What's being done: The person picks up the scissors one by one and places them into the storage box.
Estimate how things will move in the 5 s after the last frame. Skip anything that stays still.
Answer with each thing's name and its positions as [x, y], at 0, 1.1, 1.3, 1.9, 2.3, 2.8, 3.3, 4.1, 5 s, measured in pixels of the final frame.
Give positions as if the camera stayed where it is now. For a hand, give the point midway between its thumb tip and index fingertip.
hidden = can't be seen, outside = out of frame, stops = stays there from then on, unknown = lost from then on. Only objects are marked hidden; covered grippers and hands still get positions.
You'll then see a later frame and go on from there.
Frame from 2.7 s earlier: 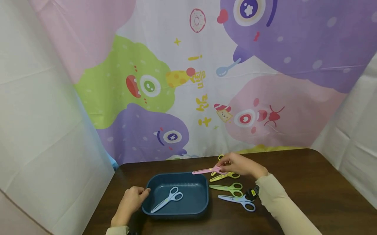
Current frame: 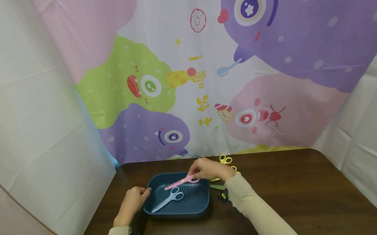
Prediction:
pink scissors: [183, 181] [177, 190] [176, 190] [172, 194] [170, 195] [170, 199] stops
right hand: [190, 174] [183, 181] [182, 181] [178, 185] [176, 185] [176, 189] stops

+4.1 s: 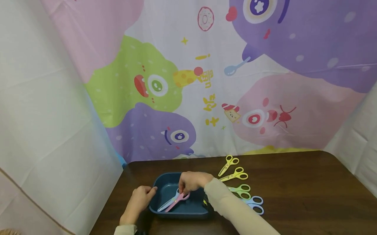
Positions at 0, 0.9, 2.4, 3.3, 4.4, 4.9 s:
right hand: [181, 191] [182, 190] [184, 175] [208, 171] [229, 170] [233, 169]

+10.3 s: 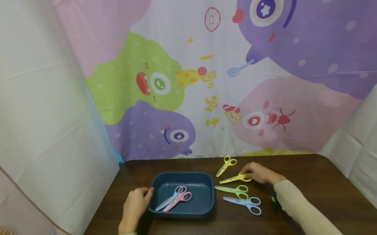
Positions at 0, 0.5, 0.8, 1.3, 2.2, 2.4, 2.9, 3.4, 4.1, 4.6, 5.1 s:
yellow scissors: [236, 178] [237, 176] [235, 173] [228, 169] [213, 167] [211, 167] [204, 169] [197, 171] [188, 179] [182, 184] [180, 190]
right hand: [238, 174] [238, 172] [236, 169] [230, 165] [217, 161] [214, 162] [207, 164] [201, 165] [193, 171] [187, 175] [185, 180]

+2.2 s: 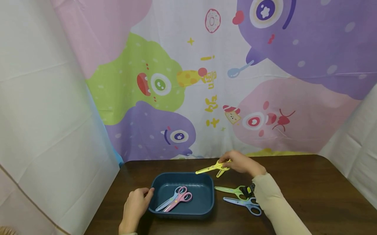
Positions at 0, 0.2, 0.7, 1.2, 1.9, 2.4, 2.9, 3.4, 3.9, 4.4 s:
yellow scissors: [213, 167] [211, 168] [204, 169] [197, 171] [188, 179] [182, 184] [180, 191] [180, 195] [183, 197] [186, 198]
right hand: [217, 162] [214, 163] [208, 164] [202, 165] [193, 171] [187, 175] [185, 180] [184, 184] [185, 187] [188, 189]

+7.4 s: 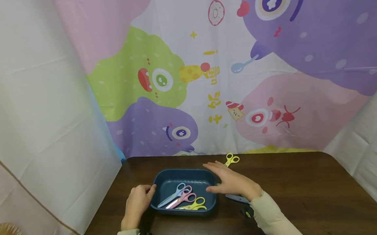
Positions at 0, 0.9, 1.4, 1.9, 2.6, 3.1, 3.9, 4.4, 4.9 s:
green scissors: [238, 189] [238, 189] [238, 189] [238, 189] [238, 189] [232, 186] stops
right hand: [202, 174] [220, 179] [230, 178] [233, 180] [235, 185] [237, 188] stops

